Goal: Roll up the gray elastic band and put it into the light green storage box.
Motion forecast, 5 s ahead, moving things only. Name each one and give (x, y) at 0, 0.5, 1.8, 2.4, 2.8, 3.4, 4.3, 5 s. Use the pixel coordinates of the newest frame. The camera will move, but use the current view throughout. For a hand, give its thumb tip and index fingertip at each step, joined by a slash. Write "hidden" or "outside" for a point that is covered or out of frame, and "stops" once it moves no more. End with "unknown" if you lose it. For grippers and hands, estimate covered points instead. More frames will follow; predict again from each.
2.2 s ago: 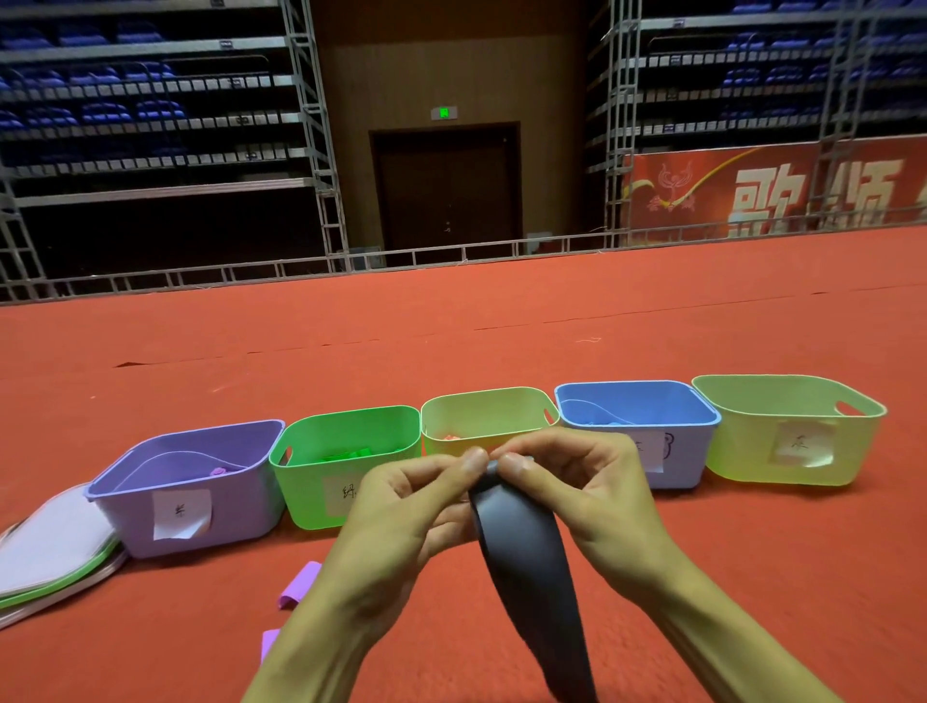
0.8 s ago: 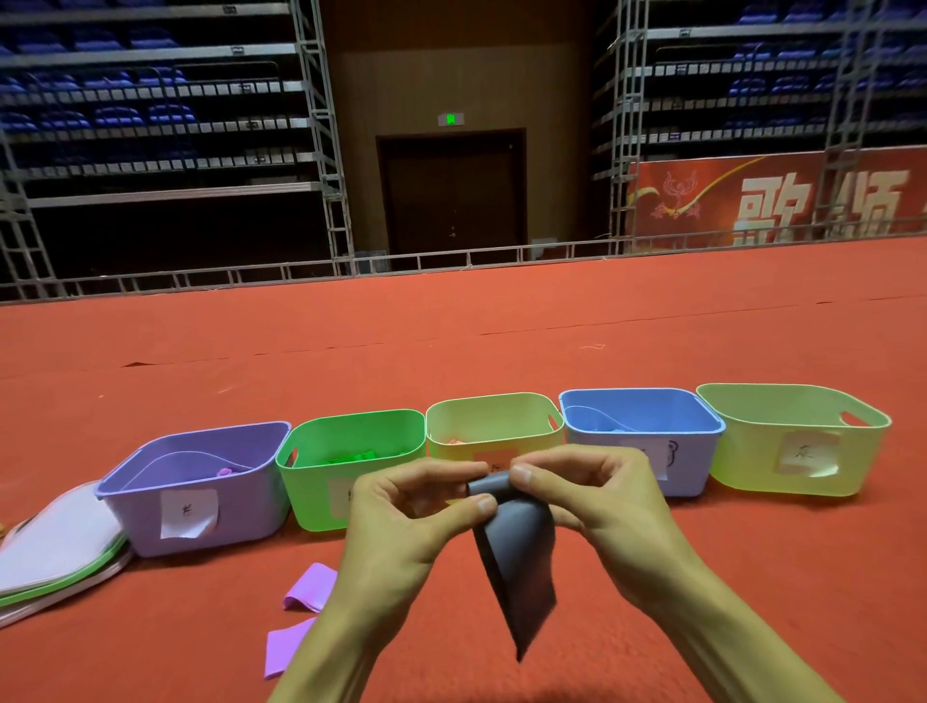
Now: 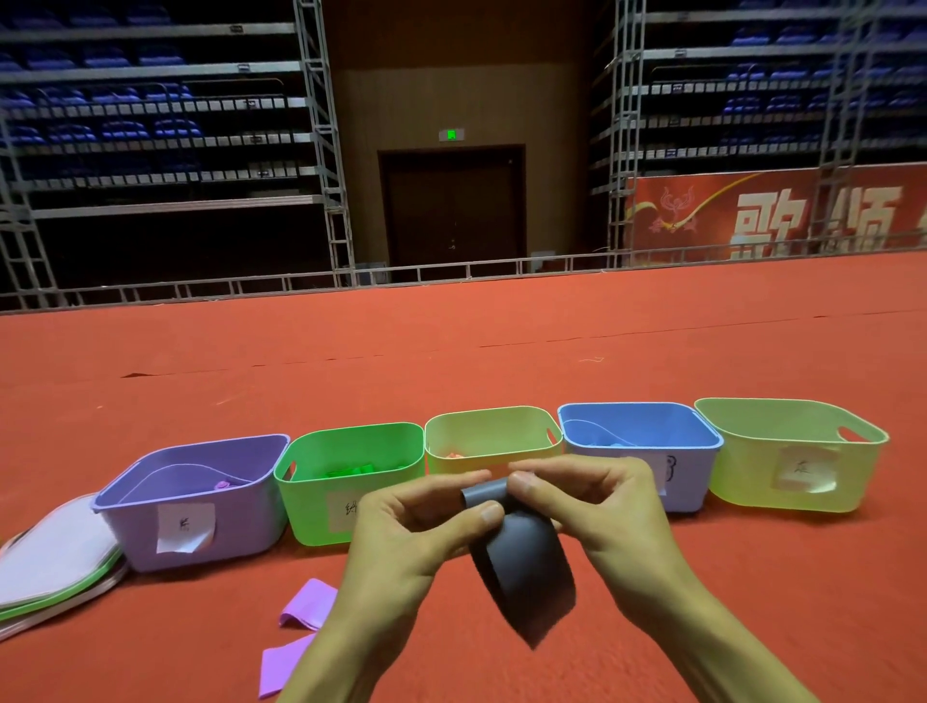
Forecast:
gray elastic band: (521, 558) (503, 566) (517, 558) (510, 556) (521, 564) (503, 574) (505, 579) (524, 549)
left hand: (512, 521)/(494, 479) (495, 508)/(500, 486) (508, 521)/(494, 470) (498, 524)/(493, 480) (495, 490)/(501, 499) (499, 487)/(505, 493) (491, 497)/(492, 500) (491, 477)/(478, 440)
right hand: (518, 482)/(506, 472) (518, 513)/(517, 475) (546, 472)/(510, 475) (549, 477)/(501, 476) (558, 451)/(502, 462) (534, 450)/(524, 514) (496, 556)/(497, 433) (502, 420)/(556, 491)

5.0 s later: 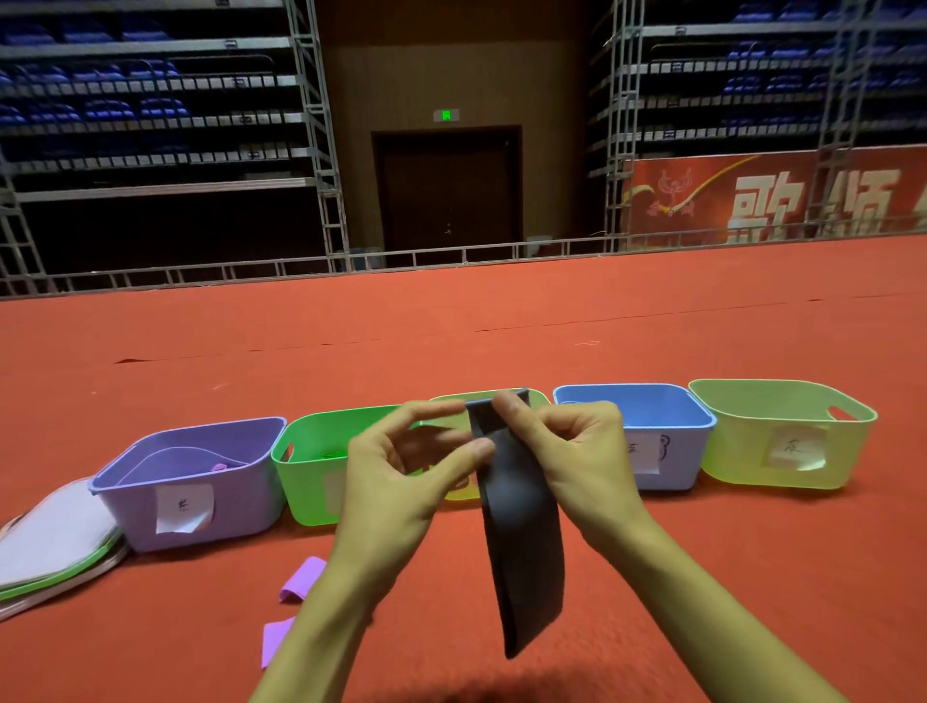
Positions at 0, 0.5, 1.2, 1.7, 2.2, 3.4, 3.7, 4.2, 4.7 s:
gray elastic band: (519, 522) (488, 513) (484, 473) (456, 476) (466, 488) (492, 495) (494, 489) (494, 519) (500, 513)
left hand: (487, 452)/(474, 417) (459, 388)/(470, 389) (459, 357)/(462, 367) (407, 328)/(412, 335) (420, 348)/(422, 356) (477, 377)/(484, 376) (476, 370)/(485, 385) (486, 398)/(493, 382) (491, 415)/(498, 386)
right hand: (498, 396)/(551, 466) (501, 539)/(487, 537) (490, 559)/(498, 543) (488, 629)/(501, 603) (509, 632)/(519, 638) (503, 361)/(500, 365) (504, 370)/(499, 366) (508, 393)/(505, 381) (515, 410)/(510, 388)

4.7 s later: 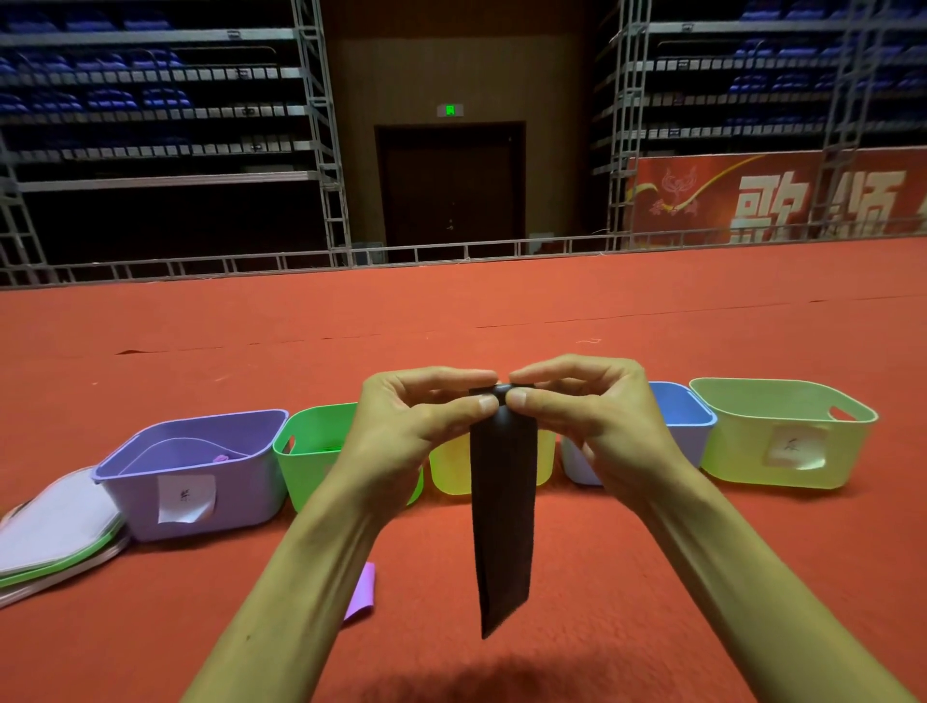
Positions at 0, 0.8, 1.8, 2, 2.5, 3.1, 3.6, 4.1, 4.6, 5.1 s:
gray elastic band: (503, 504) (505, 495) (521, 486) (490, 510) (522, 461) (506, 491) (509, 514) (511, 498) (498, 475) (502, 479)
left hand: (495, 407)/(502, 379) (497, 403)/(501, 379) (518, 408)/(515, 391) (510, 410)/(514, 395) (523, 434)/(511, 374) (519, 432)/(508, 395) (511, 422)/(511, 405) (522, 429)/(501, 392) (493, 431)/(501, 395) (507, 433)/(509, 406)
right hand: (519, 403)/(514, 381) (523, 378)/(510, 382) (526, 413)/(524, 391) (524, 425)/(521, 396) (536, 414)/(528, 389) (531, 402)/(520, 404) (530, 422)/(523, 395) (535, 412)/(516, 396) (514, 407)/(510, 392) (517, 428)/(514, 401)

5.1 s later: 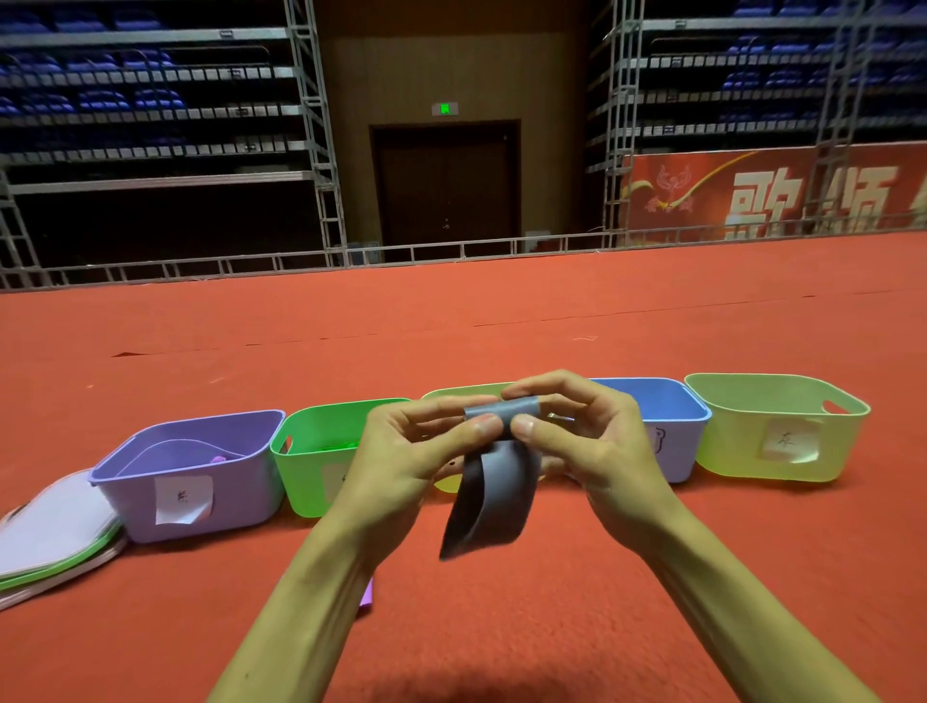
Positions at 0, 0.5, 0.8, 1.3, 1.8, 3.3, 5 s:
gray elastic band: (497, 475) (508, 466) (496, 459) (511, 457) (510, 458) (667, 480) hidden
left hand: (502, 429)/(503, 403) (498, 449)/(496, 391) (499, 426)/(503, 415) (508, 431)/(515, 417) (504, 451)/(501, 415) (672, 507)/(655, 463) (776, 535)/(772, 528)
right hand: (511, 424)/(509, 397) (519, 413)/(503, 398) (515, 425)/(509, 389) (533, 424)/(521, 407) (541, 417)/(523, 426) (690, 502)/(681, 468) (778, 421)/(788, 414)

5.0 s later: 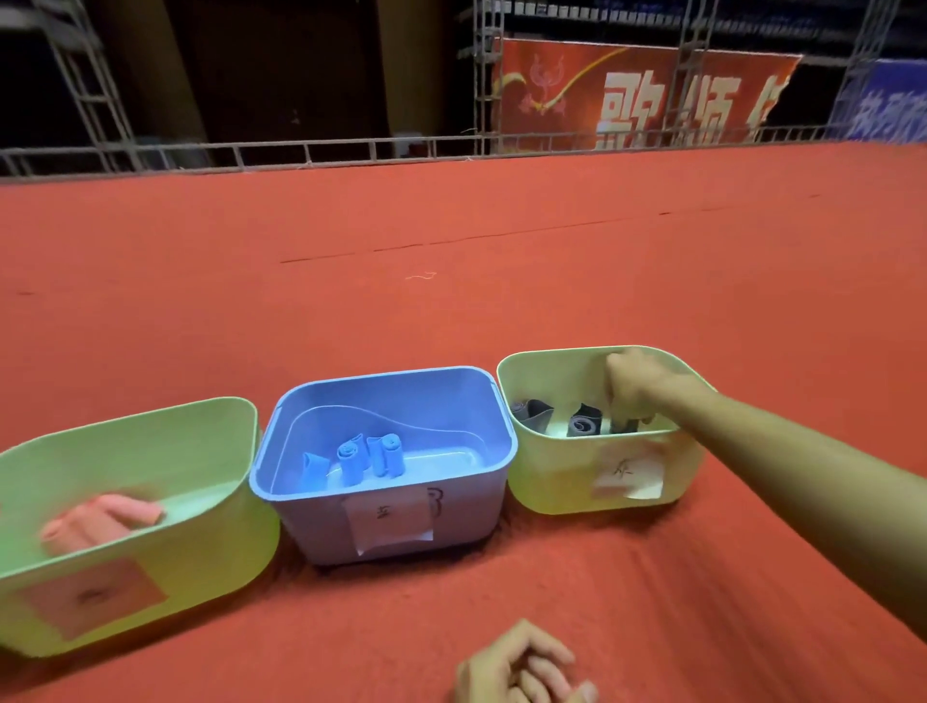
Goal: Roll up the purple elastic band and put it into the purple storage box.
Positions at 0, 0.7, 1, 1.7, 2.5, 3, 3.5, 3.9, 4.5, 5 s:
left hand: (589, 695)/(583, 683) outside outside outside unknown
right hand: (615, 419)/(627, 410) (597, 356)/(605, 381) outside outside unknown

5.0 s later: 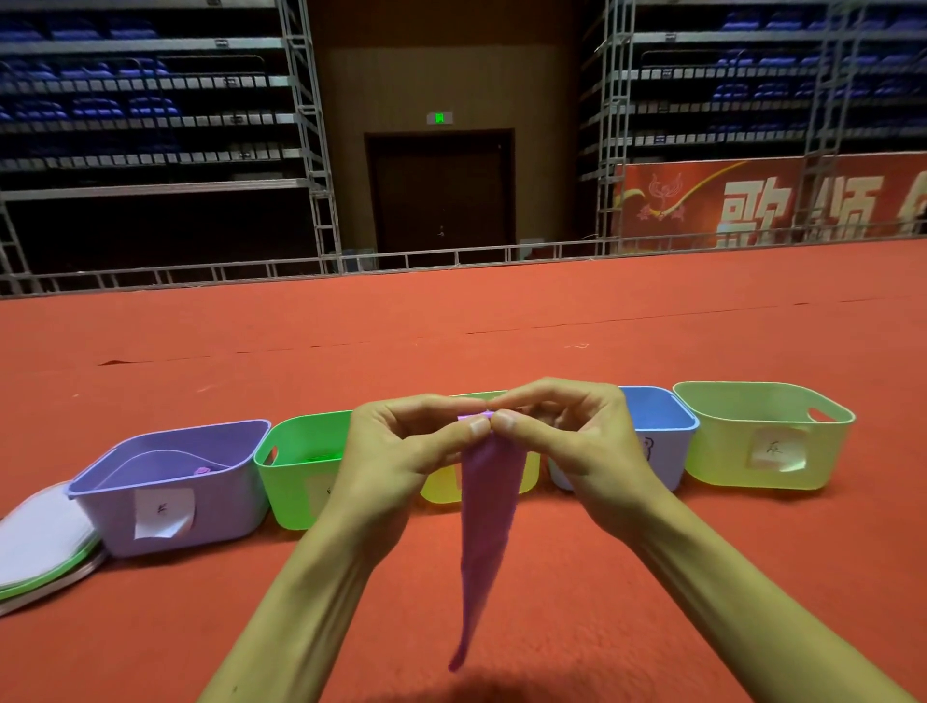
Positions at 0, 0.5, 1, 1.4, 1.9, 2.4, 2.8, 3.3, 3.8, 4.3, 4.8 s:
purple elastic band: (487, 522) (509, 533) (484, 535) (466, 533) (493, 515) (479, 520) (460, 530) (473, 496) (478, 490) (456, 503) (468, 505)
left hand: (495, 430)/(492, 408) (474, 412)/(480, 407) (485, 444)/(473, 413) (488, 438)/(485, 427) (484, 426)/(485, 424) (470, 432)/(464, 411) (461, 426)/(470, 418) (464, 407)/(473, 423) (473, 451)/(460, 418) (459, 436)/(468, 426) (457, 428)/(472, 433)
right hand: (501, 421)/(496, 409) (493, 413)/(490, 407) (491, 420)/(488, 432) (493, 427)/(489, 418) (491, 418)/(490, 417) (481, 420)/(482, 422) (478, 433)/(483, 415) (485, 424)/(475, 411) (493, 420)/(477, 424) (486, 436)/(475, 414) (490, 433)/(477, 420)

